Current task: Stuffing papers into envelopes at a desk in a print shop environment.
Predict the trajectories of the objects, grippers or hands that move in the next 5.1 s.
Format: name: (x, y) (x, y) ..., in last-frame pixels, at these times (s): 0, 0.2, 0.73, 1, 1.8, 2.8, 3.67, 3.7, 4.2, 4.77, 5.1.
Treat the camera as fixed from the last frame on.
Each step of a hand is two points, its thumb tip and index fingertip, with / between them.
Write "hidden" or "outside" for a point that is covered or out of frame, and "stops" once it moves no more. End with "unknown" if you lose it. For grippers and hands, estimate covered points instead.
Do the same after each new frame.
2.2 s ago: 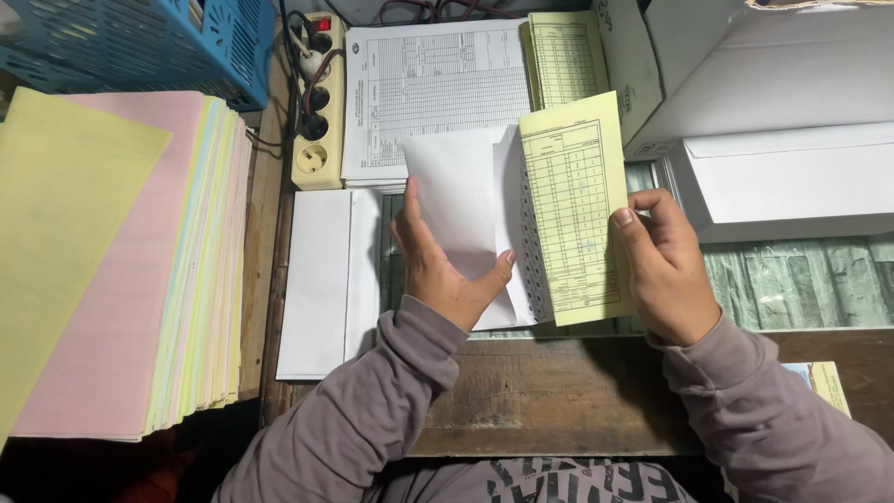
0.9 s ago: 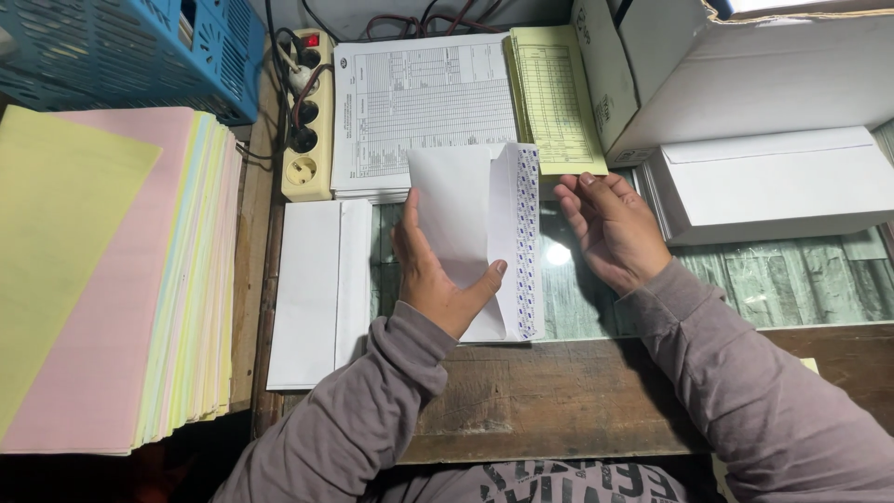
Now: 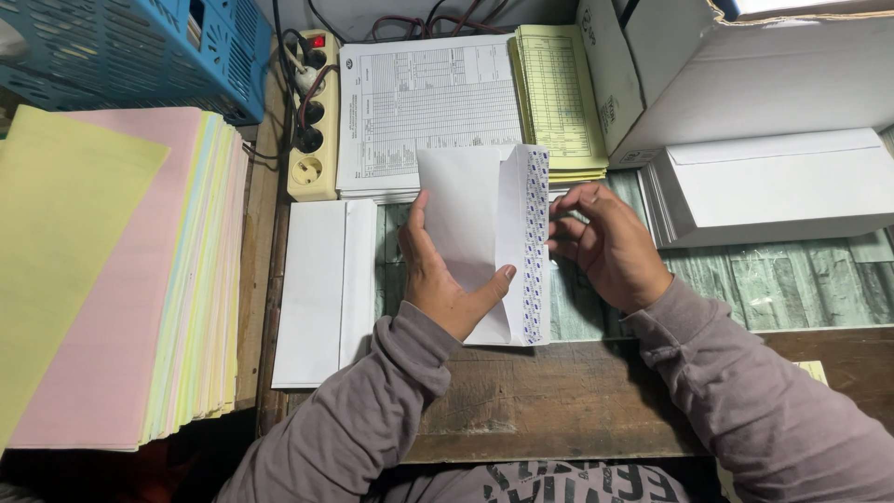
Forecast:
white envelope: (485, 242) (484, 239) (481, 243) (481, 245) (489, 241) (323, 267) (321, 289) stops
white envelope: (785, 177) (785, 177) (785, 177) (785, 177) (785, 177) (785, 177) (785, 177) (785, 177) (793, 172) (617, 265) (557, 253)
left hand: (512, 269)/(424, 188) (516, 274)/(442, 229) (505, 256)/(447, 236) (495, 250)/(459, 233) (499, 257)/(458, 229) (370, 297)/(306, 263) (526, 355)/(530, 318) (529, 352)/(534, 320) (545, 357)/(547, 330) (558, 358)/(542, 261) (510, 271)/(496, 233)
right hand: (586, 196)/(567, 201) (574, 220)/(554, 246) (580, 228)/(543, 249) (547, 256)/(524, 247) (536, 264)/(529, 243) (518, 298)/(498, 250) (691, 195)/(712, 183) (689, 200)/(710, 186) (671, 202)/(697, 165) (673, 227)/(689, 224) (613, 237)/(631, 181)

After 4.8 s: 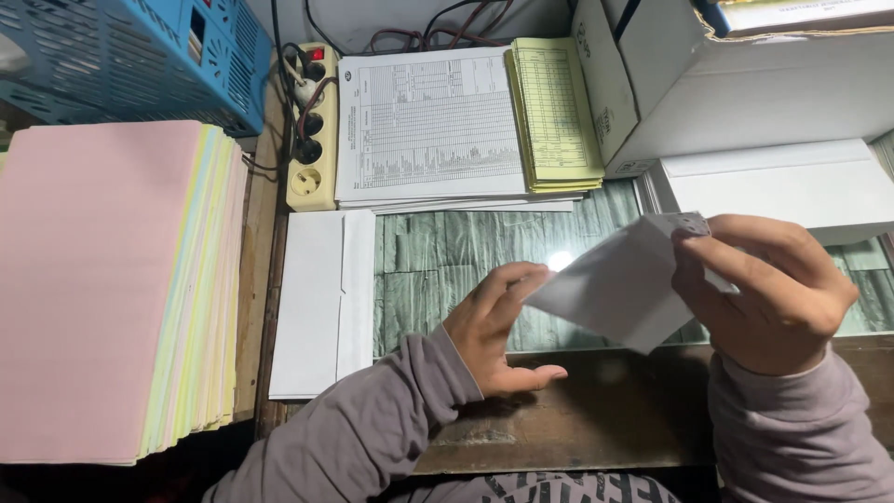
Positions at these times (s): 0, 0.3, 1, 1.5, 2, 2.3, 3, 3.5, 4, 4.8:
white envelope: (622, 282) (562, 269) (510, 262) (521, 259) (483, 249) (466, 243) (476, 244) (482, 245) (486, 248) (490, 250)
folded yellow form: hidden hidden hidden hidden (542, 247) (563, 221) (565, 169) (562, 129) (560, 123) (557, 115)
left hand: (562, 374)/(546, 276) (513, 285)/(499, 248) (527, 313)/(447, 210) (536, 313)/(453, 210) (525, 291)/(436, 203) (501, 273)/(409, 201) (505, 268)/(412, 196) (506, 268)/(419, 197) (507, 271)/(423, 199) (508, 272)/(427, 199)
right hand: (676, 243)/(693, 241) (616, 253)/(633, 197) (544, 294)/(541, 265) (535, 281)/(532, 262) (560, 264)/(565, 269) (602, 228)/(598, 226) (577, 236)/(567, 195) (590, 197)/(561, 200) (583, 192)/(557, 195) (587, 180)/(552, 188)

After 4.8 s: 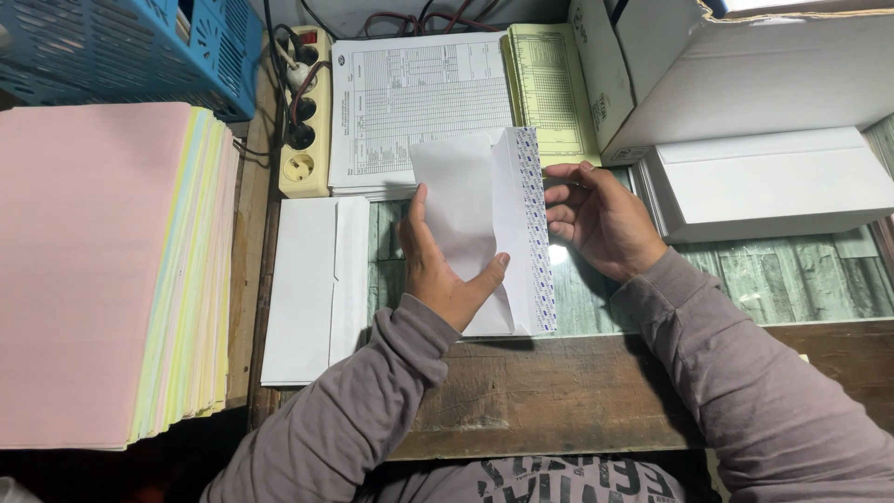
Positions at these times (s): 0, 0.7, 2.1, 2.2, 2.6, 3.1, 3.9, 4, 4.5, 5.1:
white envelope: (486, 232) (468, 239) (310, 292) stops
white envelope: (774, 175) (774, 175) (774, 175) (774, 175) (774, 175) (781, 179) (562, 259) (539, 264) (491, 275) (500, 272)
left hand: (504, 256)/(422, 182) (520, 279)/(451, 219) (458, 325)/(435, 254) (500, 343)/(504, 299) (530, 332)/(507, 339) (524, 326)/(514, 327) (495, 308)/(486, 233) (459, 262)/(435, 229) (527, 301)/(419, 191) (518, 299)/(424, 190)
right hand: (584, 164)/(549, 173) (533, 265)/(489, 247) (536, 278)/(520, 265) (576, 248)/(569, 237) (691, 192)/(703, 186) (667, 198)/(694, 162) (616, 246)/(635, 180) (588, 252)/(601, 189) (528, 289)/(521, 238) (530, 280)/(525, 264)

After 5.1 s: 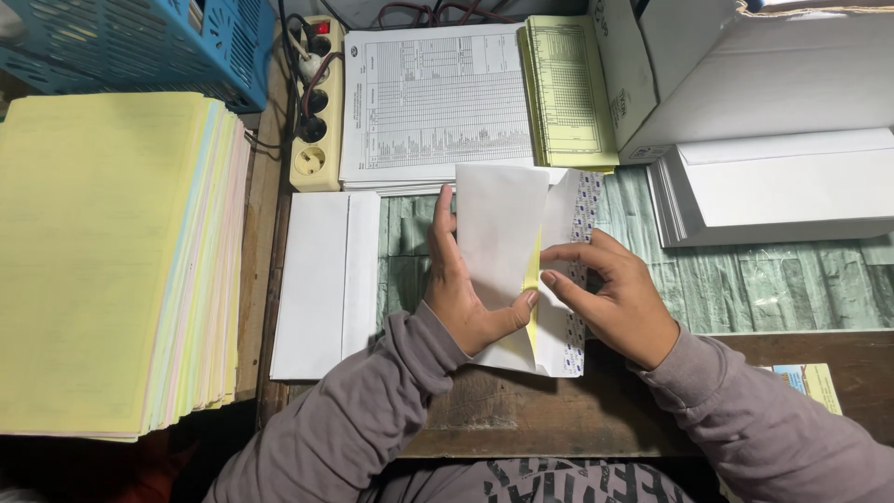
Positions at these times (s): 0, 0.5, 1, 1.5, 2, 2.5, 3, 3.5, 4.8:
white envelope: (522, 268) (524, 269) (514, 273) (515, 267) (467, 246) (459, 237) (457, 236) (466, 244) (482, 250)
folded yellow form: (532, 279) (537, 277) (531, 280) (540, 260) (562, 239) (558, 193) (585, 172) (577, 119) (568, 89)
left hand: (540, 297)/(445, 182) (536, 298)/(455, 190) (532, 286)/(463, 191) (527, 285)/(463, 191) (499, 260)/(422, 184) (477, 242)/(397, 177) (470, 239)/(392, 175) (478, 243)/(404, 179) (486, 249)/(420, 181)
right hand: (550, 277)/(545, 261) (536, 281)/(538, 279) (533, 283)/(533, 279) (542, 275)/(546, 276) (599, 228)/(595, 235) (596, 230)/(592, 198) (621, 211)/(601, 191) (605, 202)/(597, 195) (620, 160)/(584, 162)

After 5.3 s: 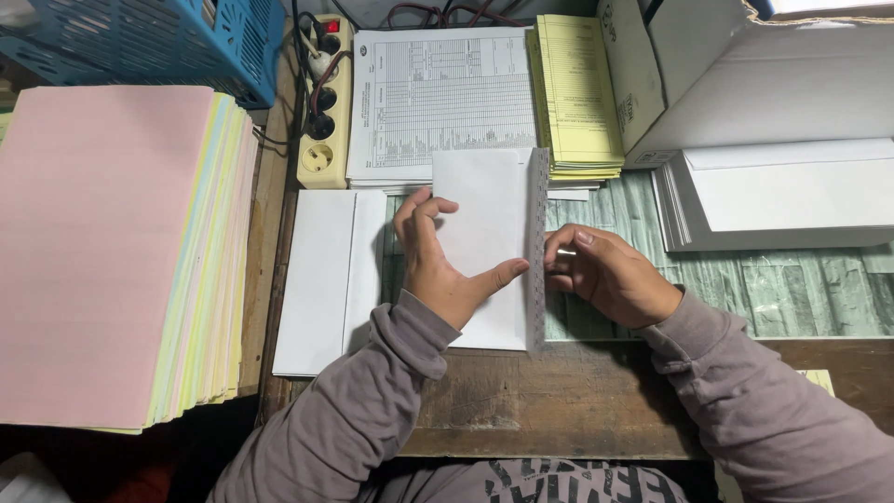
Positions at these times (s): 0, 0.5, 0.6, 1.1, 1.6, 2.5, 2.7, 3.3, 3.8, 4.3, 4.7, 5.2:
white envelope: (487, 247) (477, 262) (452, 252) (307, 279) (333, 285) (333, 275) (335, 272) (338, 280) stops
white envelope: (795, 184) (795, 184) (795, 184) (795, 184) (795, 184) (795, 184) (795, 184) (795, 184) (795, 184) (795, 184) (840, 172) (823, 192)
left hand: (525, 267)/(454, 210) (506, 295)/(474, 222) (484, 290)/(450, 215) (351, 301)/(275, 220) (361, 330)/(323, 233) (369, 274)/(295, 214) (378, 274)/(298, 214) (377, 280)/(304, 216) (461, 278)/(408, 173) (560, 344)/(587, 306) (556, 334)/(576, 285) (553, 336)/(568, 297)
right hand: (580, 232)/(550, 256) (562, 307)/(510, 260) (567, 305)/(508, 256) (556, 299)/(503, 268) (550, 304)/(505, 276) (543, 315)/(505, 281) (543, 316)/(505, 281) (543, 317)/(506, 282) (740, 178)/(769, 158) (708, 212)/(722, 179) (711, 211)/(735, 157) (747, 172)/(743, 145)

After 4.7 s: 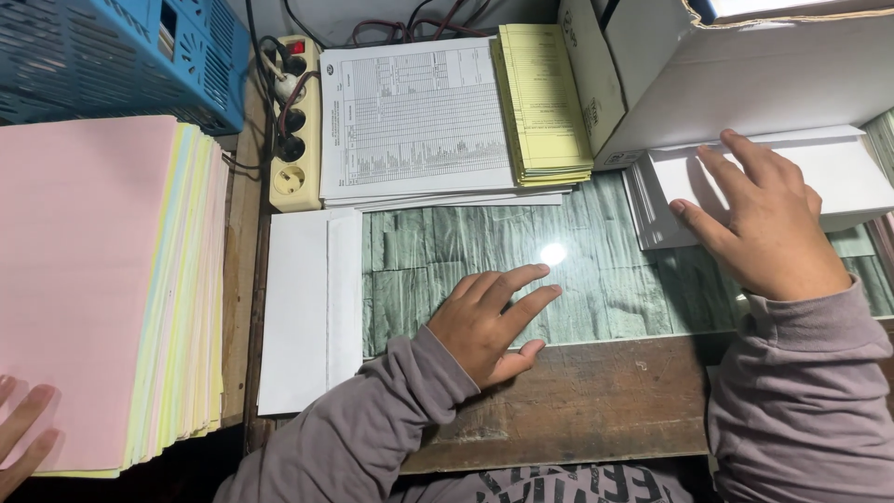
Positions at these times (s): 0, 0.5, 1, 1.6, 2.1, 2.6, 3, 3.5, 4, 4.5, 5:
white envelope: (771, 176) (763, 190) (722, 235) (588, 292) (503, 303) (498, 281) (494, 274) (451, 258) (461, 252) (451, 244) (444, 254)
folded plain yellow sheet: hidden hidden hidden hidden hidden (520, 290) (535, 267) (548, 239) (566, 227) (559, 205) (557, 166)
left hand: (538, 339)/(553, 289) (536, 341)/(548, 301) (541, 341)/(548, 297) (537, 336)/(506, 238) (538, 326)/(453, 210) (521, 308)/(432, 211) (529, 303)/(448, 214) (508, 279)/(421, 208) (501, 271)/(411, 206) (483, 258)/(397, 204) (482, 259)/(397, 200)
right hand: (680, 206)/(700, 152) (712, 166)/(706, 140) (705, 191)/(723, 193) (658, 209)/(679, 193) (545, 310)/(549, 239) (550, 274)/(544, 257) (535, 277)/(544, 282) (582, 235)/(583, 247) (597, 225)/(594, 203) (580, 256)/(572, 204) (572, 203)/(573, 151)

